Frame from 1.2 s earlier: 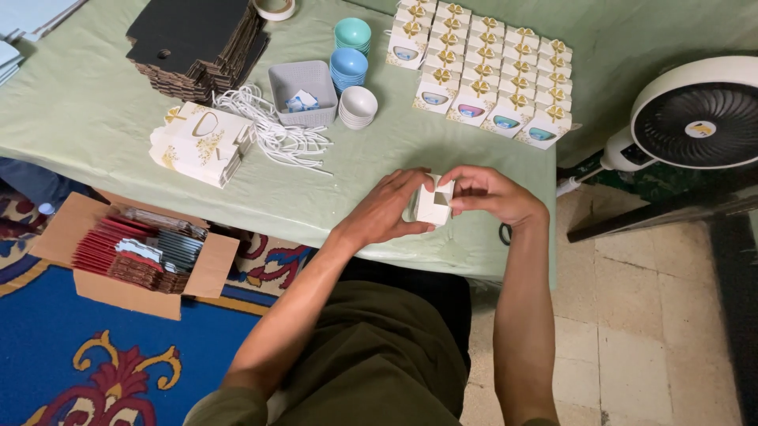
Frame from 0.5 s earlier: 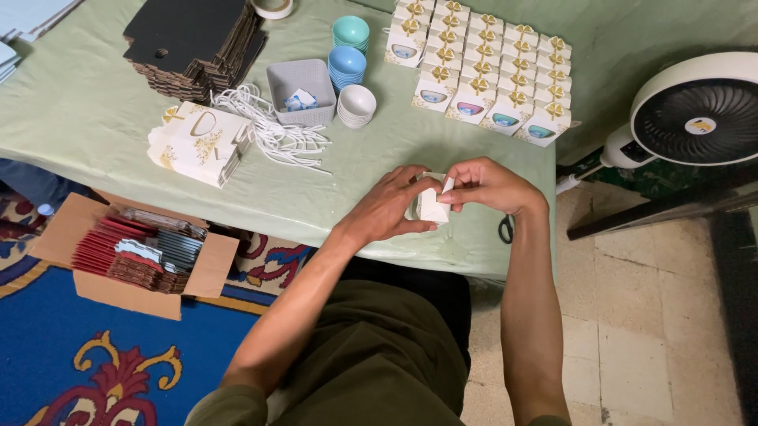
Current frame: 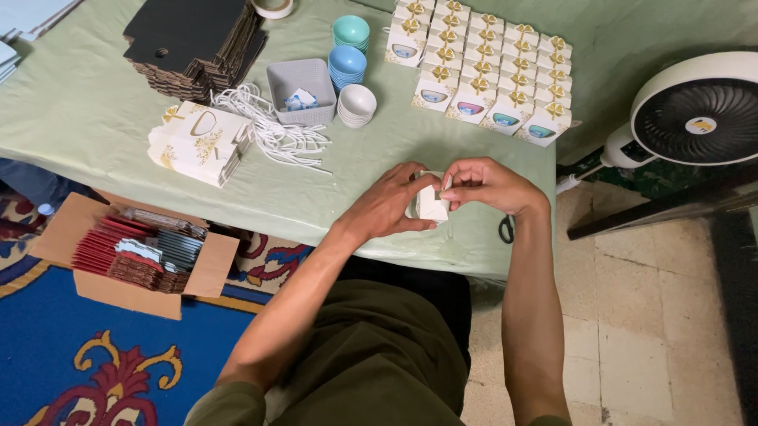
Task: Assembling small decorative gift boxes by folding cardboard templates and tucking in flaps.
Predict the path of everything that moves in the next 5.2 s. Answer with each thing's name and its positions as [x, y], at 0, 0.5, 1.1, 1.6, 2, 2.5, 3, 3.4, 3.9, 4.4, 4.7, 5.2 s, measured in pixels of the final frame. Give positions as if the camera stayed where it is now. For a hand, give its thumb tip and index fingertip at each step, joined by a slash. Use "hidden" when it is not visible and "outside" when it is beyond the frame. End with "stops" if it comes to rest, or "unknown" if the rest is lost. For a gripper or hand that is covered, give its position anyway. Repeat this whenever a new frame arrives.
left hand: [437, 227]/[436, 189] [438, 226]/[439, 186] [437, 227]/[441, 186] [439, 226]/[441, 188] [436, 226]/[439, 187] [435, 223]/[440, 186] [437, 226]/[443, 186] [435, 227]/[441, 178] [436, 227]/[439, 170] [436, 229]/[438, 174] stops

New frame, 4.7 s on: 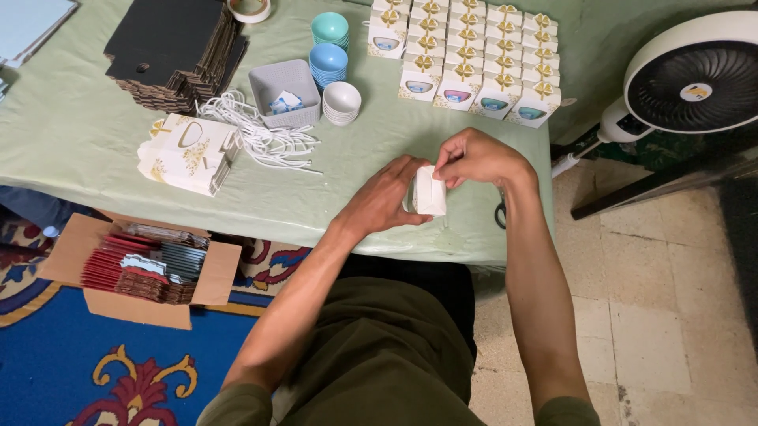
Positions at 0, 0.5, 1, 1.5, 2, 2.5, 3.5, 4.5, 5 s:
left hand: [430, 221]/[428, 165] [432, 224]/[431, 166] [430, 222]/[426, 165] [429, 219]/[424, 162] [427, 219]/[424, 162] [429, 221]/[426, 163] [427, 213]/[429, 154] [417, 202]/[411, 188] [408, 216]/[395, 209]
right hand: [434, 181]/[436, 174] [436, 183]/[440, 176] [440, 177]/[438, 170] [436, 173]/[436, 159] [432, 178]/[437, 159] [432, 180]/[444, 174] [433, 179]/[448, 174] [427, 196]/[440, 186] [427, 220]/[435, 201]

